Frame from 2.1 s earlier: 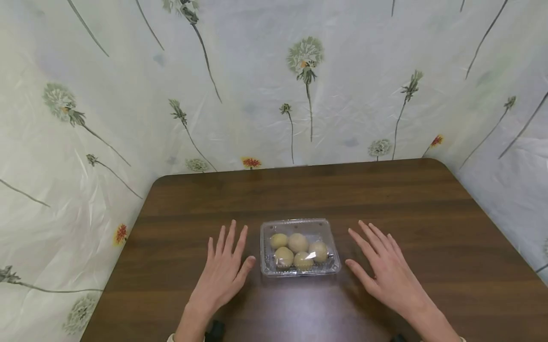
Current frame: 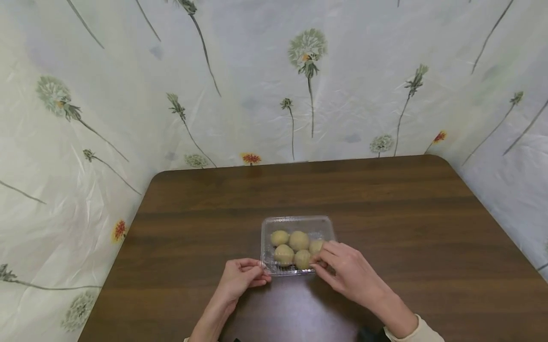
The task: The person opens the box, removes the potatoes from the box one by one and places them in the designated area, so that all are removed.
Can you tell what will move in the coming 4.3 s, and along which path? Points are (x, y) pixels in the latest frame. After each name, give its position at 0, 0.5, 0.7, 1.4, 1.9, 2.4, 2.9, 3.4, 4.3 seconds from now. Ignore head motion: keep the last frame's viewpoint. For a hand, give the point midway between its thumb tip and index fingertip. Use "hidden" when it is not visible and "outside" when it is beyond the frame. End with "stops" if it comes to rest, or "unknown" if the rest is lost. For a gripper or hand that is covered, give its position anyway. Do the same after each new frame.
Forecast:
right hand: (321, 261) (326, 247) (344, 236) (349, 247) (340, 246) (327, 244) (324, 245) (325, 249) (323, 255)

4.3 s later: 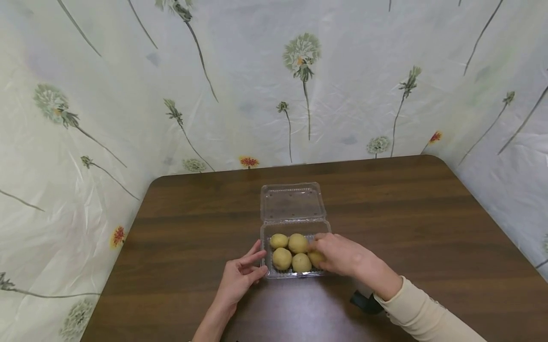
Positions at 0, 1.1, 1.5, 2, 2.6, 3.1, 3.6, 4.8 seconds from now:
small yellow potato: (317, 256) (319, 252) (322, 250) (327, 240) (337, 228) (343, 227) (348, 226) (352, 224)
right hand: (322, 256) (326, 247) (330, 242) (337, 232) (347, 222) (353, 220) (358, 218) (362, 216)

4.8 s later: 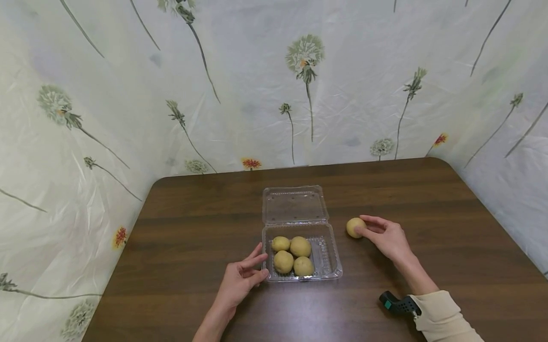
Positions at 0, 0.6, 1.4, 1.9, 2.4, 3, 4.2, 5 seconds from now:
right hand: (365, 220) (368, 218) (370, 218) (377, 219) (378, 230) (361, 241) (331, 249) (318, 253)

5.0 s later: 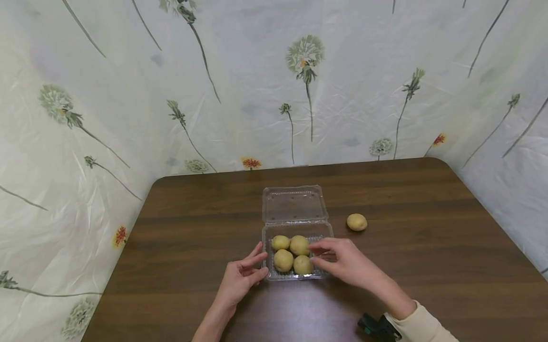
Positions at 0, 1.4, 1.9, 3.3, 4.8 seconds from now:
small yellow potato: (302, 265) (301, 265) (303, 264) (306, 259) (325, 248)
right hand: (317, 252) (307, 258) (310, 259) (311, 254) (333, 240)

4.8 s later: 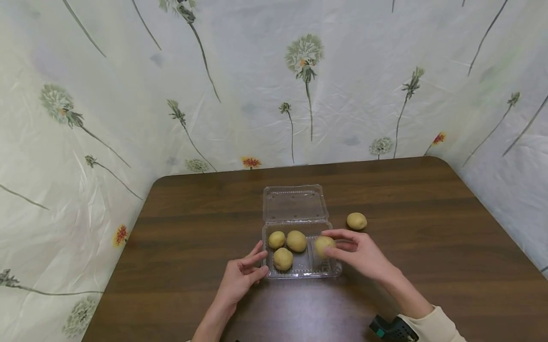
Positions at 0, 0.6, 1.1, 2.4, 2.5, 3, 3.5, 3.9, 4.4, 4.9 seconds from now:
small yellow potato: (325, 247) (332, 247) (339, 245) (359, 241) (361, 241) (367, 237) (371, 233) (375, 230) (378, 227) (378, 224)
right hand: (332, 239) (340, 239) (346, 237) (367, 233) (368, 233) (373, 228) (378, 225) (383, 222) (386, 220) (384, 216)

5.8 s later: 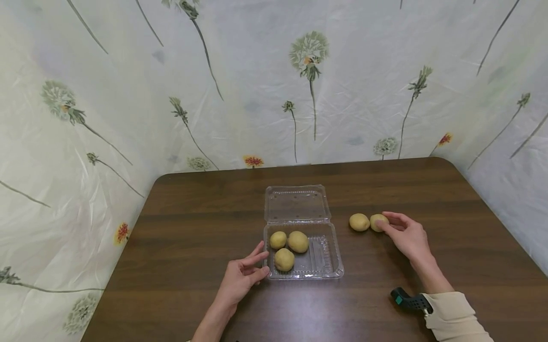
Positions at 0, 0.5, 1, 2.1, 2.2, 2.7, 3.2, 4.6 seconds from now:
right hand: (387, 214) (387, 215) (387, 214) (389, 229) (385, 231) (368, 238) (353, 242) (313, 252)

